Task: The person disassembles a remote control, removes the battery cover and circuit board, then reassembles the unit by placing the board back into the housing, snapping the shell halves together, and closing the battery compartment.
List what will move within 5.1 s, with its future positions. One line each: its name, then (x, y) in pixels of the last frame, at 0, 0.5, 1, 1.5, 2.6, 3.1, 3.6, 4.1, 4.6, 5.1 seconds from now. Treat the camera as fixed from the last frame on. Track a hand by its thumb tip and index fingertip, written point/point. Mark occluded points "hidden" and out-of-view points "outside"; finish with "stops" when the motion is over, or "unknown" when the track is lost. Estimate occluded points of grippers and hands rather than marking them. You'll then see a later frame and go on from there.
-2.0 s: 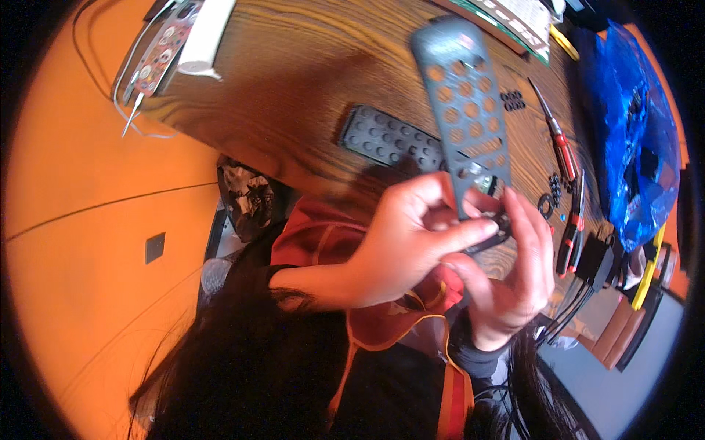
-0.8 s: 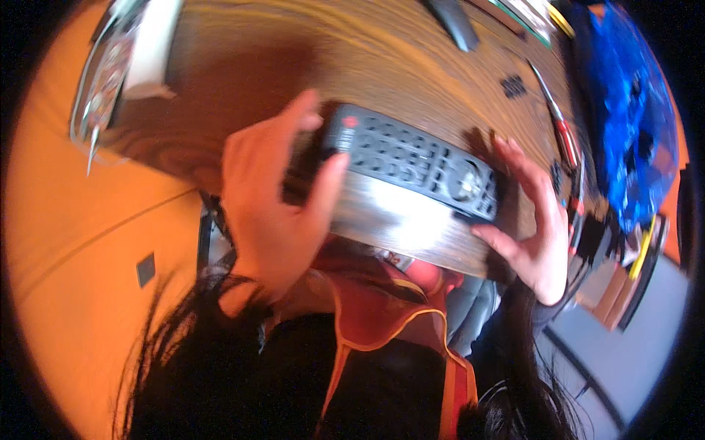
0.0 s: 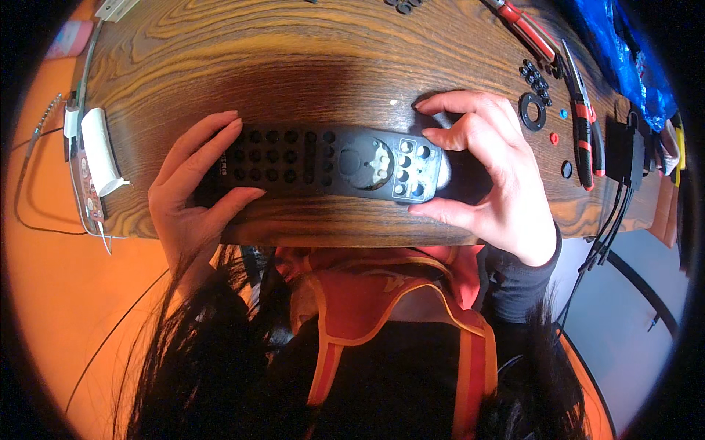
black remote front shell with button holes: (333, 161) (331, 166) (330, 164) (325, 167) (353, 166) (302, 191) (298, 214) (299, 213) (331, 263) (329, 257)
black remote back housing with circuit board: (337, 165) (334, 169) (332, 168) (329, 170) (367, 165) (320, 171) (328, 200) (328, 191) (359, 233) (355, 226)
left hand: (257, 192)/(235, 121) (258, 195)/(234, 123) (272, 200)/(240, 135) (268, 197)/(239, 138) (307, 217)/(257, 115) (317, 227)/(255, 115) (329, 243)/(257, 141) (322, 245)/(263, 154) (353, 278)/(313, 197) (340, 266)/(313, 216)
right hand: (418, 213)/(445, 148) (422, 214)/(442, 150) (435, 198)/(441, 127) (418, 214)/(432, 112) (446, 194)/(467, 117) (387, 209)/(347, 158) (377, 217)/(336, 183) (372, 222)/(332, 203) (379, 254)/(379, 246) (380, 240)/(375, 242)

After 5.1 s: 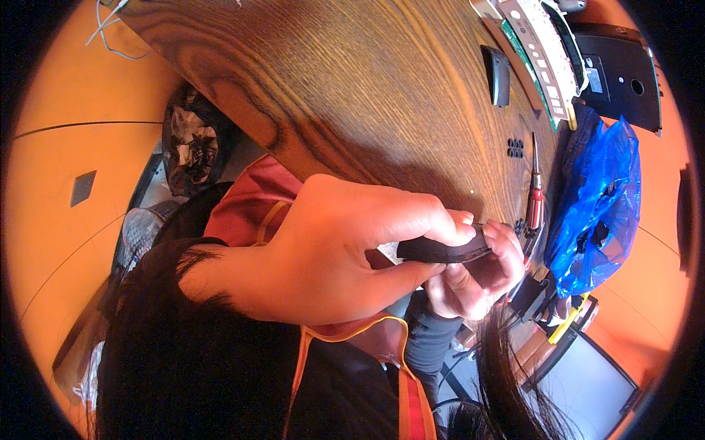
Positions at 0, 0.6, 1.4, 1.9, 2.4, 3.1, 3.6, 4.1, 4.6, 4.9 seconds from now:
black remote front shell with button holes: (454, 258) (455, 233) (469, 262) (435, 201) (507, 181) stops
black remote back housing with circuit board: (443, 246) (441, 217) (472, 242) (423, 195) (430, 183) (419, 179) (419, 179) (436, 181) (438, 169) (438, 169)
black rubber keypad membrane: hidden hidden hidden hidden (428, 180) (419, 178) (418, 177) (411, 176) (425, 196) (419, 183)
left hand: (422, 267)/(453, 227) (424, 254)/(450, 204) (407, 259)/(444, 234) (406, 207)/(415, 147) (366, 195)/(392, 117) (353, 165)/(386, 115) (352, 164)/(385, 125) (355, 162)/(380, 122) (342, 200)/(376, 188) (328, 196)/(365, 174)
right hand: (414, 262)/(452, 264) (425, 256)/(434, 241) (424, 257)/(459, 265) (424, 231)/(441, 189) (497, 193)/(513, 168) (462, 219)/(482, 196) (464, 216)/(476, 207) (466, 225)/(473, 214) (478, 238)/(486, 226) (469, 231)/(475, 214)

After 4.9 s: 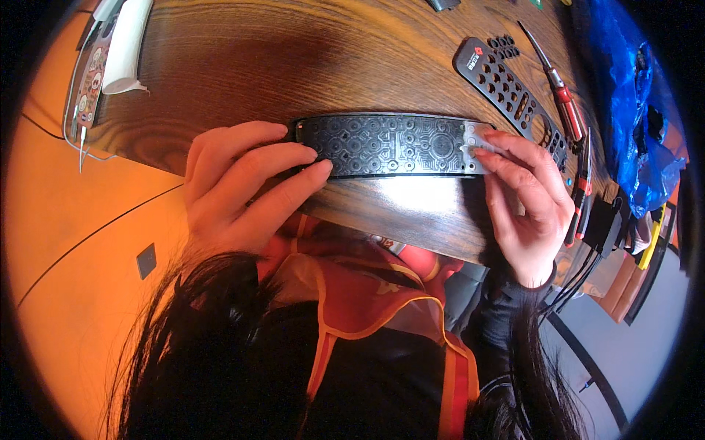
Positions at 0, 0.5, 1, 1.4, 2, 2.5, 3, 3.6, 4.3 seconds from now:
black remote back housing with circuit board: (388, 119) (388, 119) (388, 119) (349, 153) (331, 165) (330, 166) (331, 169) (391, 157) (397, 156)
black rubber keypad membrane: (391, 145) (397, 164) (394, 155) (371, 153) (367, 162) (362, 163) (358, 165) (396, 157) (397, 157)
left hand: (300, 201)/(318, 166) (298, 209)/(310, 197) (314, 155)/(304, 128) (326, 194)/(310, 113) (336, 195)/(318, 110) (336, 194)/(322, 109) (337, 194)/(320, 109) (328, 217)/(306, 149) (302, 200)/(285, 123)
right hand: (492, 174)/(483, 152) (499, 177)/(505, 163) (482, 139)/(486, 120) (399, 189)/(390, 138) (370, 146)/(354, 126) (359, 137)/(347, 124) (353, 139)/(337, 126) (493, 158)/(503, 135) (469, 192)/(495, 152)

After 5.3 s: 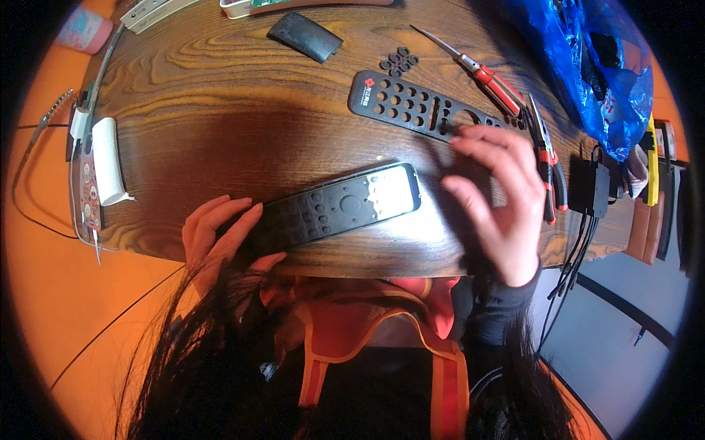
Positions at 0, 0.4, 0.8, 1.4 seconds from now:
black remote front shell with button holes: (430, 111) (417, 117) (387, 125) (387, 125)
black remote back housing with circuit board: (331, 210) (335, 219) (394, 230) (437, 232)
black rubber keypad membrane: (332, 209) (337, 218) (394, 229) (437, 231)
left hand: (272, 255)/(259, 203) (272, 260)/(252, 200) (324, 256)/(320, 189) (363, 250)/(370, 167)
right hand: (443, 185)/(454, 143) (453, 155)/(469, 122) (467, 199)/(478, 179) (497, 184)/(505, 163)

